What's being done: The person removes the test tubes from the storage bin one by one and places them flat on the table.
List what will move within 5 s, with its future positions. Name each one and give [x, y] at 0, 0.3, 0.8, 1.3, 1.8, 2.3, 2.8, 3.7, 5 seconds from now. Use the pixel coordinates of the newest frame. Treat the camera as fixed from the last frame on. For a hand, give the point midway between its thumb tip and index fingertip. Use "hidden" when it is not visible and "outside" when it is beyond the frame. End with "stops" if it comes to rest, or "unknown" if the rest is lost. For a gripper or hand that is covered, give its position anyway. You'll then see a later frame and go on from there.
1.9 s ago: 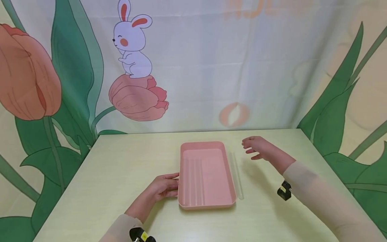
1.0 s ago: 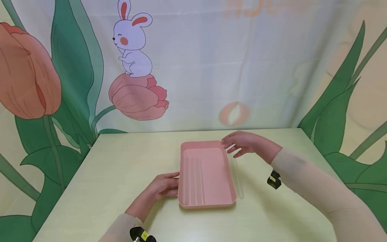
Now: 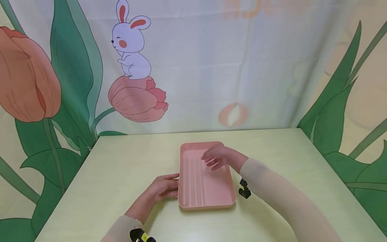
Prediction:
clear glass test tube: [201, 182] [201, 182] [201, 182] [201, 182] [201, 182] [201, 181] [203, 180] [209, 168] [226, 155]
right hand: [197, 154] [195, 156] [194, 160] [194, 162] [194, 166] [195, 165] [196, 156] [201, 144] [216, 132]

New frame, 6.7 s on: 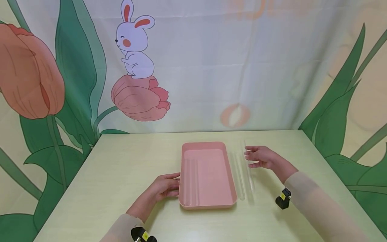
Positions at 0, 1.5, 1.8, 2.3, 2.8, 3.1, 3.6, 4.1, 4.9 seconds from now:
clear glass test tube: [248, 167] [244, 175] [243, 175] [243, 175] [244, 175] [243, 172] stops
right hand: [236, 148] [232, 157] [231, 157] [230, 157] [232, 157] [235, 153] [236, 142] [228, 141] [209, 145]

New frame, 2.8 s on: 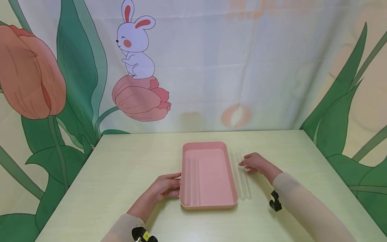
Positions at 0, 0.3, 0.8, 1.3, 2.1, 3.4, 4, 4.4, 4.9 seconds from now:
right hand: [233, 157] [236, 153] [237, 142] [229, 141] [210, 145] [194, 161] [193, 163] stops

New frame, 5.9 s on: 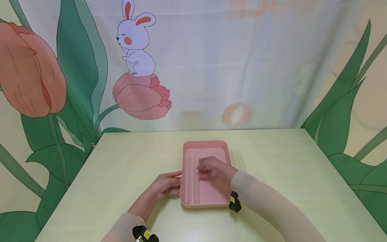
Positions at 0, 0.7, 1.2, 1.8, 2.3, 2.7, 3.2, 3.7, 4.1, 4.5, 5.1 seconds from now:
clear glass test tube: [197, 178] [198, 171] [203, 166] [225, 161] [242, 156] [250, 156] [256, 160] [257, 165] [256, 168] [253, 172] [253, 174]
right hand: [193, 160] [194, 154] [198, 148] [216, 141] [231, 138] [237, 138] [242, 143] [243, 147] [242, 149] [239, 153] [239, 155]

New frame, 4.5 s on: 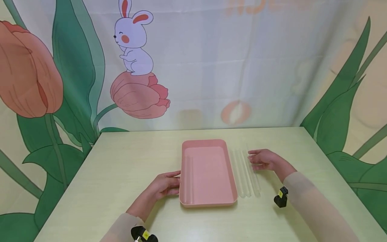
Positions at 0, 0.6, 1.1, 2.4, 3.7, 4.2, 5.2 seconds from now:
clear glass test tube: [253, 171] [252, 173] [250, 173] [247, 162] stops
right hand: [238, 152] [238, 154] [237, 155] [240, 150] [215, 139] [203, 144] [191, 154]

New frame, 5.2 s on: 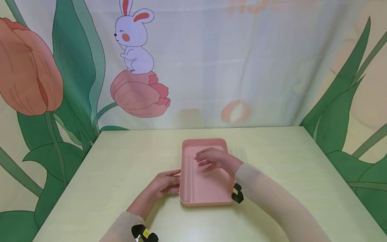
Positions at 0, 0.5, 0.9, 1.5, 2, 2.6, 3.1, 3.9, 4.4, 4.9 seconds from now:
clear glass test tube: [190, 179] [190, 179] [190, 179] [190, 179] [190, 178] [190, 178] [190, 176] [191, 171] [193, 167] [195, 163]
right hand: [191, 153] [188, 155] [187, 157] [187, 161] [187, 163] [186, 161] [187, 158] [189, 151] [189, 149] [188, 145]

